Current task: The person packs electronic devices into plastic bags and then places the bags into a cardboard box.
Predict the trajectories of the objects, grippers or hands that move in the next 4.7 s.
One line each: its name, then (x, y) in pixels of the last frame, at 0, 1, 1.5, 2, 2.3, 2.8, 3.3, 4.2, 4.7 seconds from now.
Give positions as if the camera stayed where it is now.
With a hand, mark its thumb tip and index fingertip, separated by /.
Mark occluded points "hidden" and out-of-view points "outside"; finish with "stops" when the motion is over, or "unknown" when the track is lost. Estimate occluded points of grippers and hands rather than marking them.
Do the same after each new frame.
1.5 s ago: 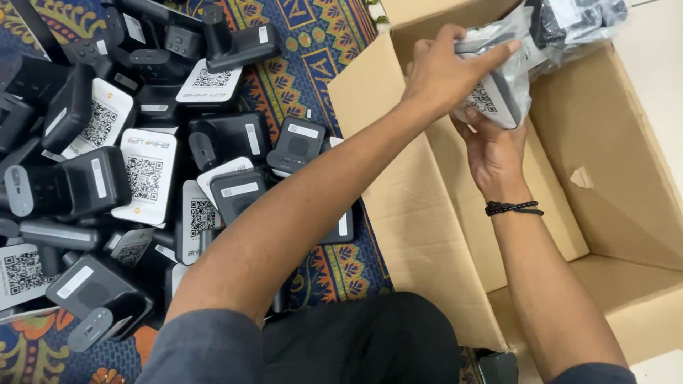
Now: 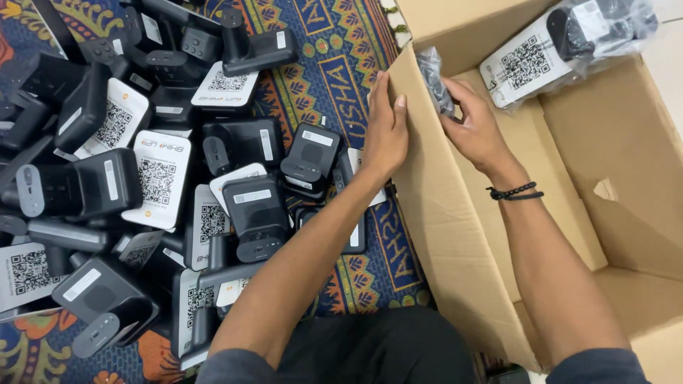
bagged QR code device: (435, 83) (408, 65) stops
left hand: (400, 97)/(383, 72) (138, 271)/(134, 255) (32, 310)/(46, 290) outside outside outside outside outside outside
right hand: (431, 113)/(432, 77) (312, 129)/(313, 107) (22, 298)/(29, 282) outside outside outside outside outside outside

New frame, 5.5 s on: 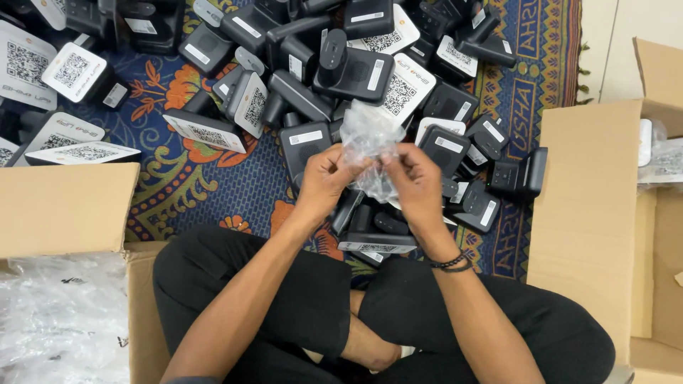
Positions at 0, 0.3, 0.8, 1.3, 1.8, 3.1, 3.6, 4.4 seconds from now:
black QR code speaker device: (306, 147) (306, 147) (306, 147) (306, 167) (343, 134) (374, 172) (372, 182) (394, 154)
clear plastic bag: (370, 147) (384, 143) (333, 142) (280, 111) (274, 116) (344, 135) (336, 138) (354, 127)
left hand: (357, 167)/(348, 171) (338, 159)/(340, 139) (297, 122)/(304, 132) (249, 117)/(254, 115) (243, 118)/(255, 117) (330, 140)/(342, 132) (330, 152)/(338, 136) (328, 146)/(325, 167)
right hand: (381, 168)/(388, 163) (423, 149)/(416, 136) (347, 175)/(368, 152) (318, 199)/(324, 170) (341, 177)/(358, 148) (388, 189)/(399, 169) (372, 204)/(369, 142) (399, 161)/(397, 137)

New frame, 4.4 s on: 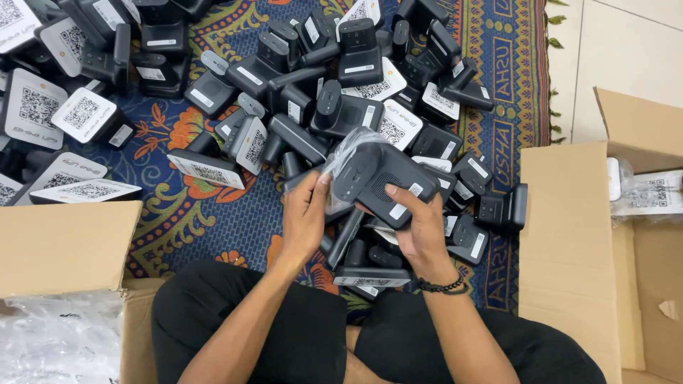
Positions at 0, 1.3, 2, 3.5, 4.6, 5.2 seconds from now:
black QR code speaker device: (384, 181) (359, 172) (366, 160) (319, 162) (322, 168) (333, 162)
clear plastic bag: (347, 158) (348, 153) (365, 160) (314, 157) (322, 164) (330, 155)
left hand: (324, 176)/(320, 196) (359, 225)/(351, 217) (381, 240)/(367, 217) (322, 176)/(321, 148) (340, 206)/(341, 181) (335, 200)/(332, 170)
right hand: (389, 188)/(386, 166) (382, 190)/(373, 190) (371, 190)/(367, 179) (428, 166)/(432, 138) (354, 201)/(355, 192) (353, 198)/(355, 188)

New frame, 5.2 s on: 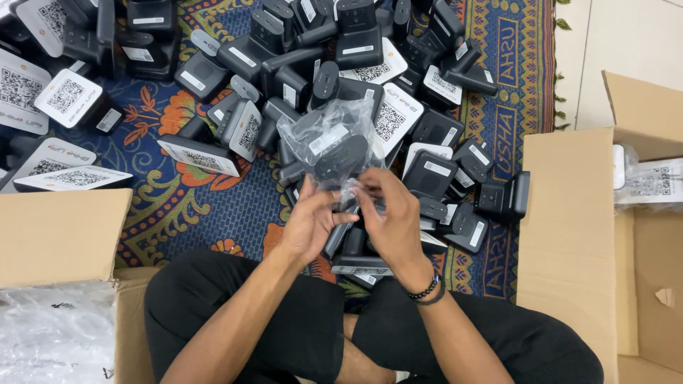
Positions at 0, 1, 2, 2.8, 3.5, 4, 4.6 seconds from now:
black QR code speaker device: (336, 155) (353, 154) (514, 189) outside outside outside outside
clear plastic bag: (333, 147) (353, 151) (511, 180) outside outside outside outside
left hand: (338, 193)/(335, 162) (355, 192)/(338, 173) (485, 212)/(490, 198) (679, 249)/outside outside/(676, 188) outside/(681, 152) (657, 221)/(651, 204)
right hand: (357, 192)/(359, 181) (368, 188)/(374, 174) (502, 236)/(498, 209) outside outside outside (646, 206)/(649, 195)

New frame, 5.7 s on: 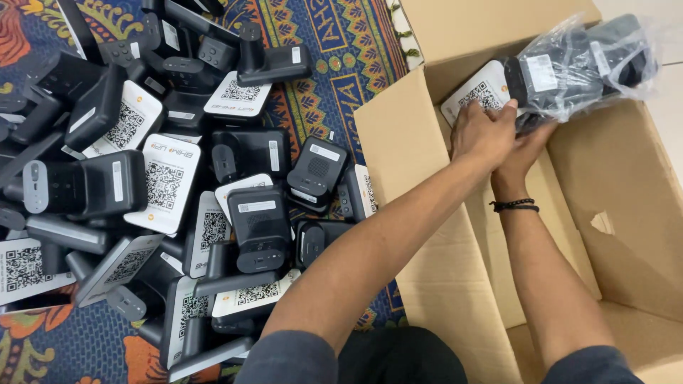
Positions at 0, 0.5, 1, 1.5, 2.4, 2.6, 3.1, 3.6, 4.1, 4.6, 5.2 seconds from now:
black QR code speaker device: (550, 83) (541, 90) (528, 73) (539, 66) (505, 55) stops
clear plastic bag: (560, 77) (552, 85) (537, 68) (546, 63) (506, 62) stops
left hand: (515, 103)/(474, 100) (498, 124)/(479, 76) (496, 120)/(479, 95) (461, 172)/(491, 136) (140, 211)/(146, 191) (10, 251)/(32, 231) outside outside outside outside outside
right hand: (513, 111)/(547, 97) (489, 123)/(530, 106) (493, 109)/(519, 95) (487, 125)/(534, 96) (160, 176)/(163, 164) (52, 210)/(55, 201) outside outside outside outside outside

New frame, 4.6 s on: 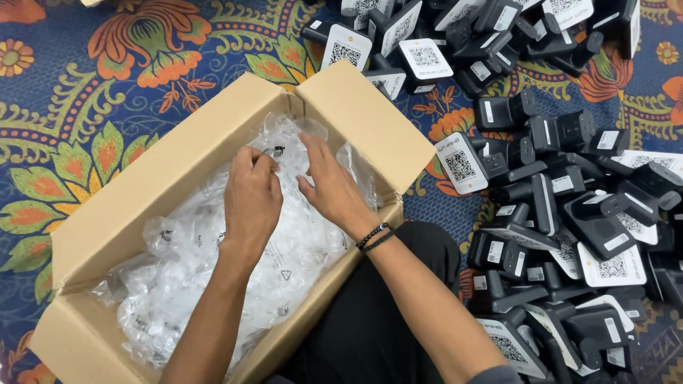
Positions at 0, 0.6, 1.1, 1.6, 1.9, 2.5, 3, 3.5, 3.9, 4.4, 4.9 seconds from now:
clear plastic bag: (284, 147) (488, 136) (678, 258) (675, 295) (666, 296) (664, 287) (657, 279) (658, 277) outside outside outside
black QR code speaker device: (596, 333) (596, 333) (596, 333) (596, 333) (581, 322) (580, 319) (597, 322) (639, 380) (575, 375) (526, 332) (565, 307)
left hand: (269, 174)/(273, 168) (448, 159)/(457, 150) (637, 228)/outside (601, 264)/(658, 255) (595, 266)/(641, 248) (591, 264)/(634, 240) (587, 262)/(632, 235) (585, 261)/(635, 234) (595, 287)/(667, 269) (590, 315)/(651, 314) (623, 296)/(622, 269)
right hand: (298, 183)/(299, 139) (466, 175)/(480, 159) (634, 283)/(656, 281) (630, 340)/(642, 320) (575, 343)/(585, 323) (563, 331)/(590, 332) (607, 339)/(626, 332) outside (670, 347)/(611, 306) (602, 333)/(592, 321) (613, 320)/(616, 301)

